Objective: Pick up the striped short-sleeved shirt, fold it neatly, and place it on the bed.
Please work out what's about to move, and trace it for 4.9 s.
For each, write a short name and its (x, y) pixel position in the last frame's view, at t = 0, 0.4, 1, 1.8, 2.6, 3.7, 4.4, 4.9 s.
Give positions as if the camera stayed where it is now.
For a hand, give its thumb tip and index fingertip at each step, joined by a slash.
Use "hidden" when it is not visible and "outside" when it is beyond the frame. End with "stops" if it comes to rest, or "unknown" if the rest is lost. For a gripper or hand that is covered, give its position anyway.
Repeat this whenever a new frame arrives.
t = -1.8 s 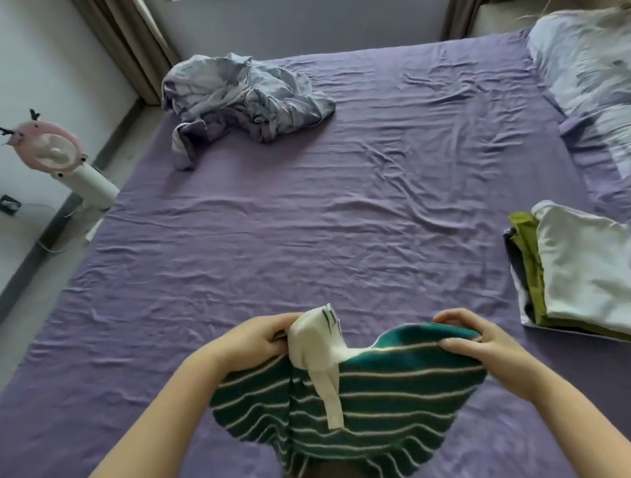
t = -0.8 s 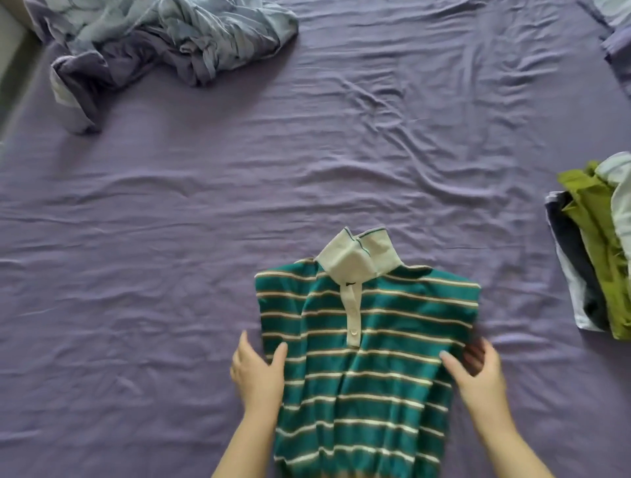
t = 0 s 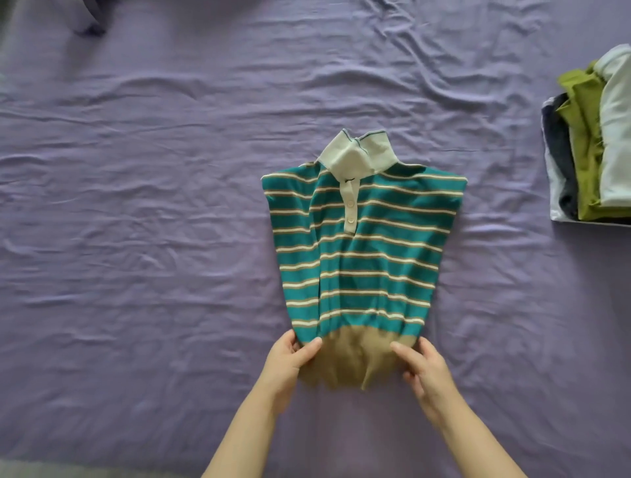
green striped polo shirt: (357, 266) (356, 277) (359, 271) (357, 272) (365, 283) (351, 258) (355, 245) (352, 243)
left hand: (320, 344)/(320, 332) (278, 340)/(275, 361) (366, 345)/(371, 343) (351, 332)/(357, 340) (313, 355)/(304, 353) (263, 208)/(249, 208) (333, 162)/(326, 160) (308, 150)/(319, 167)
right hand: (390, 346)/(391, 337) (426, 335)/(423, 344) (375, 335)/(382, 325) (416, 393)/(406, 379) (425, 346)/(437, 334) (324, 211)/(318, 201) (343, 177)/(337, 166) (368, 144)/(370, 155)

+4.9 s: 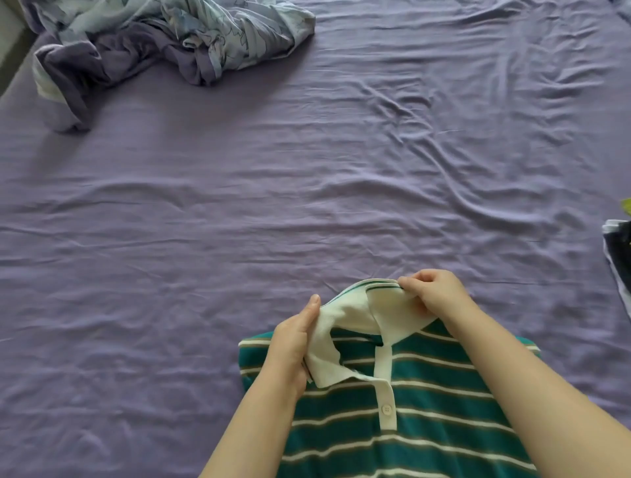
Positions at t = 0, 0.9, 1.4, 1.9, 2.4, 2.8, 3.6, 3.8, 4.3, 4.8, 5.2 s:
green striped polo shirt: (389, 439) (402, 449) (402, 452) (397, 455) (393, 459) (390, 457) (400, 458) (399, 454) (406, 452) (407, 471) outside
left hand: (322, 295)/(335, 312) (381, 305)/(383, 299) (364, 278)/(364, 275) (370, 348)/(376, 345) (356, 321)/(364, 290) (370, 358)/(376, 336) (336, 288)/(339, 294) (337, 280)/(338, 285) (427, 304)/(429, 281) (379, 381)/(365, 341) outside
right hand: (396, 275)/(399, 287) (430, 315)/(423, 294) (446, 302)/(435, 305) (422, 334)/(411, 311) (400, 338)/(393, 315) (384, 353)/(388, 334) (433, 323)/(429, 325) (434, 299)/(430, 298) (480, 343)/(481, 331) (495, 453)/(499, 412) outside

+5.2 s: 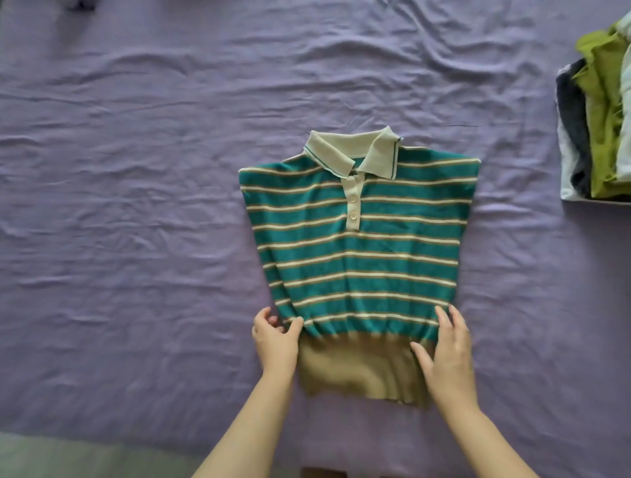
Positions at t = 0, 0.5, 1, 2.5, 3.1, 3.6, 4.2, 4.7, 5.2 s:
green striped polo shirt: (359, 271) (359, 267) (358, 226) (354, 205) (349, 204) (387, 187) (418, 200) (410, 205) (482, 191)
left hand: (302, 320)/(273, 309) (295, 338)/(300, 353) (309, 225)/(315, 225) (255, 236)/(253, 232) (258, 240)/(257, 225) (376, 215)/(377, 190) (482, 243)/(483, 221) (383, 180)/(356, 190) (449, 149)/(444, 154)
right hand: (414, 348)/(435, 313) (427, 344)/(426, 347) (417, 215)/(416, 210) (320, 218)/(329, 197) (247, 173)/(256, 162) (380, 123)/(350, 140) (450, 175)/(467, 156) (443, 187)/(442, 202) (556, 162)/(530, 158)

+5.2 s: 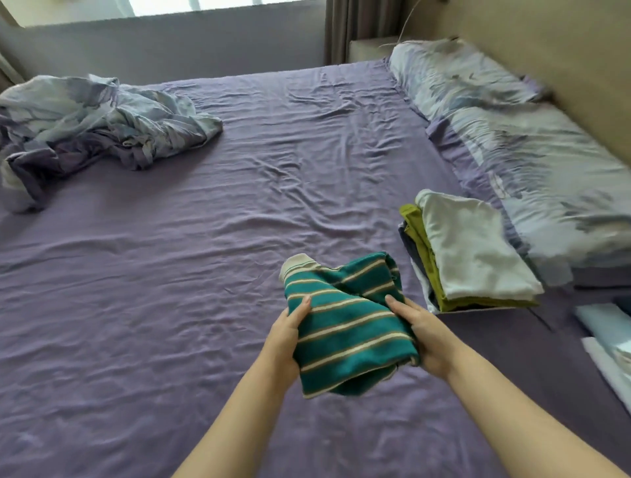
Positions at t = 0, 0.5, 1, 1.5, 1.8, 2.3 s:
green striped polo shirt: (350, 325) (484, 255) (468, 251) (464, 250) (471, 248) (522, 313)
stack of folded clothes: (468, 254) (468, 254) (468, 254) (468, 254) (462, 320) (505, 397)
left hand: (314, 299)/(317, 301) (450, 226)/(442, 225) (444, 243)/(428, 243) (443, 234)/(434, 250) (457, 233)/(453, 249) (507, 306)/(494, 310)
right hand: (385, 299)/(372, 296) (529, 230)/(504, 233) (502, 248)/(498, 249) (495, 234)/(484, 241) (502, 237)/(485, 240) (564, 302)/(542, 296)

